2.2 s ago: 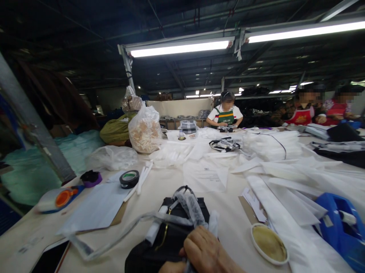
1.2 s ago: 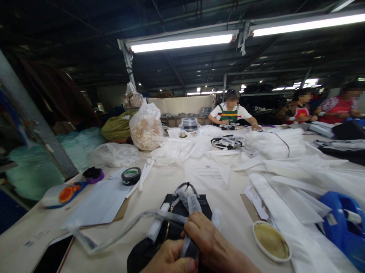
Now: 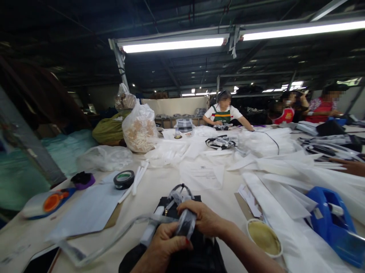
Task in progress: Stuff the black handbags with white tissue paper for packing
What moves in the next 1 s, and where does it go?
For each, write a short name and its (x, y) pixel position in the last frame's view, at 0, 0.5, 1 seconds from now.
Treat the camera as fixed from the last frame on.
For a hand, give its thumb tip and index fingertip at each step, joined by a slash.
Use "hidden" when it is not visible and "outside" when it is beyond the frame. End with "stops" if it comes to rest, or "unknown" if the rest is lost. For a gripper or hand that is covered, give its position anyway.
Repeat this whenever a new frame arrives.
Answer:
plastic-wrapped bag strap: (186, 224) (180, 212) (187, 213)
left hand: (190, 243)/(190, 247) (181, 219)/(185, 222) (192, 228)/(188, 233)
right hand: (187, 224)/(178, 217) (183, 208)/(175, 203) (200, 211)/(186, 202)

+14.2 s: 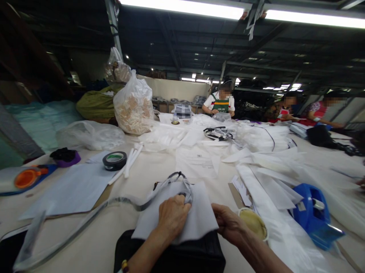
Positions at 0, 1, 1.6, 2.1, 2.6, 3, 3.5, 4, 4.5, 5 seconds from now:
black handbag: (174, 246) (174, 246) (174, 246) (174, 246) (167, 243) (166, 242) (166, 240) (162, 240) (162, 242) (163, 245)
plastic-wrapped bag strap: (185, 197) (187, 199) (189, 201) (195, 205) (195, 211) (195, 212) (194, 213) (192, 212) stops
white tissue sheet: (180, 214) (173, 209) stops
left hand: (186, 203)/(185, 209) (188, 207)/(187, 211) (190, 212)/(190, 215) (194, 214)/(192, 219) (196, 222)/(190, 225) (193, 230)/(190, 230) (189, 230)/(188, 230) (194, 225)/(197, 221) (200, 207)/(195, 214) (196, 208)/(196, 216)
right hand: (207, 208)/(218, 213) (204, 210)/(203, 218) (211, 253)/(207, 257) (204, 220)/(209, 224) (205, 214)/(204, 213) (206, 213)/(202, 212) (203, 215)/(202, 213) (200, 212)/(197, 212) (200, 213)/(196, 211) (203, 214)/(198, 210)

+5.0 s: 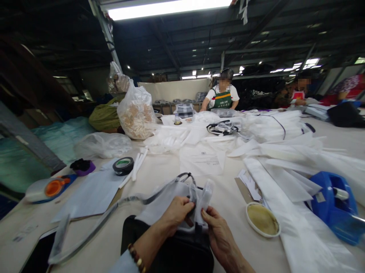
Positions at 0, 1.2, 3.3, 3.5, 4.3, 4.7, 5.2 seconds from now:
black handbag: (169, 241) (165, 234) hidden hidden (166, 221) (165, 227) (163, 231)
small paper strip: hidden hidden outside outside (360, 226) (216, 229) (205, 225)
left hand: (196, 204)/(197, 212) (197, 211)/(194, 220) unknown
right hand: (201, 210)/(198, 207) (202, 205)/(198, 205) outside outside (361, 249)/(352, 250) (228, 234)/(227, 240) (209, 227)/(204, 229)

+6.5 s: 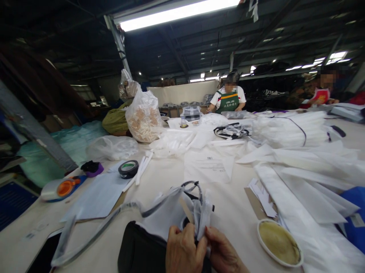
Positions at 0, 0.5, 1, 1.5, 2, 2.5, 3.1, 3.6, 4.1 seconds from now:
black handbag: (161, 246) (166, 236) (168, 238) (165, 244) (163, 251) (164, 256) (168, 255) stops
small paper strip: (188, 212) (193, 214) (206, 234) (208, 234) (201, 231) stops
left hand: (197, 235)/(197, 240) (195, 235)/(190, 219) (197, 233)/(195, 221) (198, 233)/(201, 227) (198, 235)/(198, 228) (205, 244)/(196, 241) (202, 239)/(196, 241) (202, 238)/(197, 241) (201, 236)/(199, 242)

